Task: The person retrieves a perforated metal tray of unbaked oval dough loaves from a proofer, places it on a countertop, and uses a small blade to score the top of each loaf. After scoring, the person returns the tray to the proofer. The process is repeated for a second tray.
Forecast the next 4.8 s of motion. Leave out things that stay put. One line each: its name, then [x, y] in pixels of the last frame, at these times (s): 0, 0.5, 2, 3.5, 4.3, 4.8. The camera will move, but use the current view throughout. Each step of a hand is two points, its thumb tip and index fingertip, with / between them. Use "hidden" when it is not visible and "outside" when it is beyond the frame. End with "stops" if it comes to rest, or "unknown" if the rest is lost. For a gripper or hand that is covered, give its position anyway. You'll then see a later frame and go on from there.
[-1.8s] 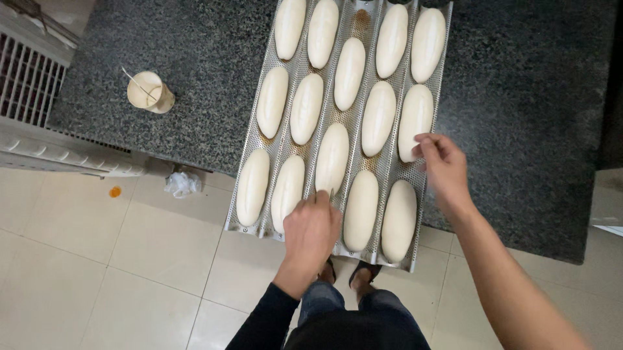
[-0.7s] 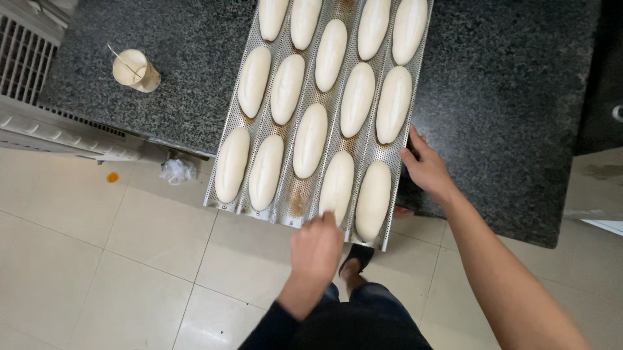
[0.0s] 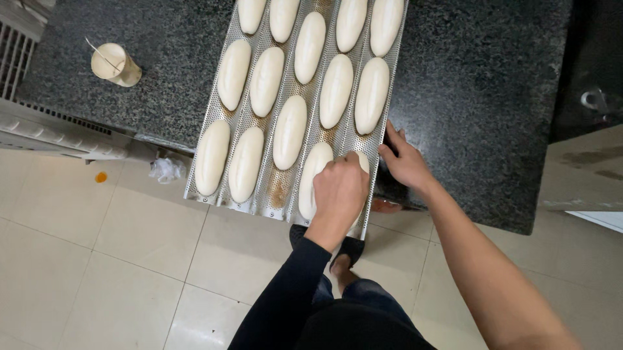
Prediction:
perforated metal tray of dough loaves: [300, 90] [304, 90] [302, 74] [302, 74] [287, 71] [296, 89]
small razor blade: hidden hidden [113, 108] [82, 94] stops
cup of milky drink with spoon: [115, 64] [115, 64] [115, 64] outside outside outside
left hand: [360, 170]/[353, 168] [360, 188]/[355, 187] [116, 115]/[125, 119] [83, 71]/[82, 69] [196, 122]/[203, 121] [186, 134]/[201, 140]
right hand: [381, 147]/[389, 120] [383, 147]/[391, 119] [180, 39]/[177, 36] [163, 39]/[166, 39] [378, 114]/[383, 120] [391, 166]/[380, 171]

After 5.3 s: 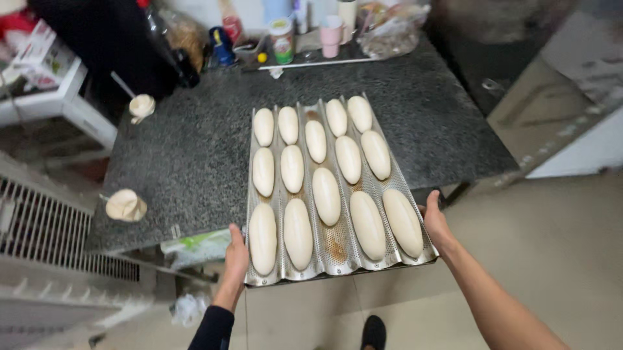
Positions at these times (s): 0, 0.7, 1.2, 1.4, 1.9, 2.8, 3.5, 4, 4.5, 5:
perforated metal tray of dough loaves: [323, 177] [446, 249] outside outside hidden hidden hidden hidden hidden hidden
left hand: [233, 228]/[250, 237] [319, 227]/[327, 244] outside outside unknown
right hand: [433, 193]/[410, 209] outside unknown

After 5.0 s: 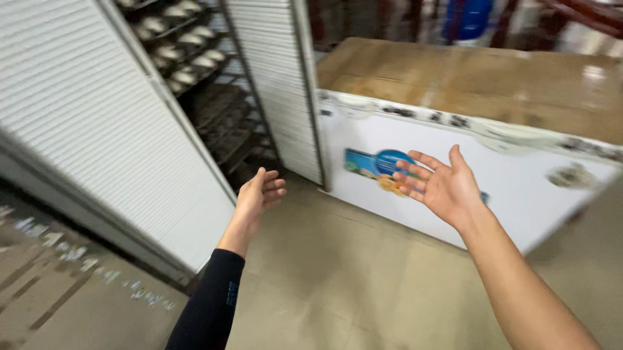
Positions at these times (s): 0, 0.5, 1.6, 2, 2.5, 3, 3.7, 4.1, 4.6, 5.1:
perforated metal tray of dough loaves: [193, 70] [193, 70] [193, 70] [178, 71] [181, 68] [187, 72] [198, 73] [204, 75] [209, 77] [232, 92]
left hand: [261, 170]/[278, 174] [184, 127]/[194, 131] [167, 73]/[171, 86] [160, 82]/[164, 90] [175, 87]/[184, 97] [172, 106]/[182, 121] [154, 113]/[173, 132] [152, 107]/[170, 129] [153, 118]/[174, 139] [174, 136]/[188, 157]
right hand: [457, 144]/[408, 155] [299, 57]/[280, 76] [211, 46]/[219, 59] [203, 57]/[208, 67] [221, 67]/[224, 73] [242, 75]/[242, 83] [270, 49]/[263, 75] [267, 47]/[263, 77] [280, 50]/[274, 81] [308, 66]/[293, 99]

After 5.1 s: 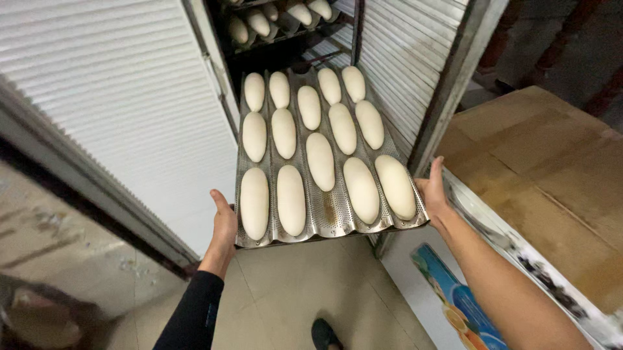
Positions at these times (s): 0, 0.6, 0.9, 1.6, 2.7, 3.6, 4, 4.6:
perforated metal tray of dough loaves: [317, 146] [261, 228] [127, 315] outside outside outside stops
left hand: [215, 191]/[230, 206] [123, 334]/[177, 321] outside outside outside outside outside outside
right hand: [440, 158]/[394, 182] [423, 244]/[365, 258] [306, 312]/[263, 323] outside outside outside outside outside

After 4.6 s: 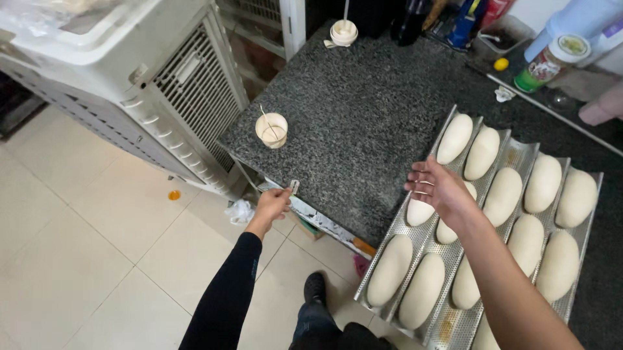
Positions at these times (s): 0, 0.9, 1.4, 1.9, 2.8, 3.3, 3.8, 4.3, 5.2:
small razor blade: [294, 187] [467, 218] [495, 229] [438, 113] hidden hidden hidden hidden [484, 122]
left hand: [290, 189]/[289, 198] [451, 220]/[443, 224] [475, 232]/[468, 234] [423, 123]/[416, 126] [416, 86]/[411, 86] [417, 105]/[412, 105] [435, 113]/[427, 114] [437, 102]/[432, 103] [471, 134]/[465, 133]
right hand: [431, 157]/[413, 168] [464, 218]/[456, 213] [493, 229]/[483, 225] [520, 141]/[503, 146] [520, 121]/[507, 128] [524, 122]/[510, 129] [539, 122]/[514, 130] [549, 128]/[522, 136] [579, 147]/[551, 153]

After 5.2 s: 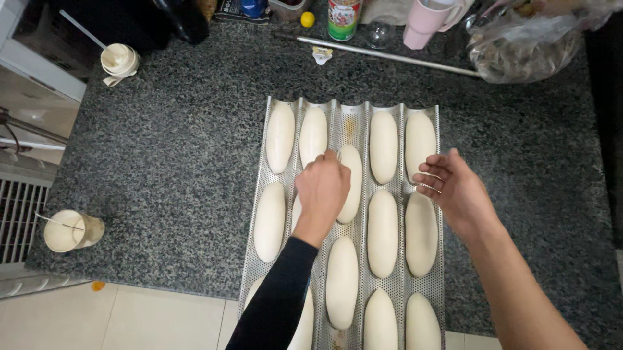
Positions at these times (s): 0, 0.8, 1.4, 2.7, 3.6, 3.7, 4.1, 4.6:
small razor blade: [339, 157] [378, 127] [406, 105] [454, 94] [453, 148] [450, 150] [334, 212] [275, 227]
left hand: [338, 163]/[333, 162] [372, 208]/[366, 209] [405, 111]/[397, 111] [455, 101]/[445, 100] [454, 159]/[445, 161] [450, 162]/[440, 163] [335, 218]/[327, 225] [273, 235]/[267, 239]
right hand: [455, 150]/[429, 161] [485, 143]/[458, 142] [488, 146]/[454, 142] [493, 144]/[455, 141] [487, 143]/[450, 138] [485, 143]/[448, 138] [473, 144]/[438, 144] [437, 177]/[407, 182]

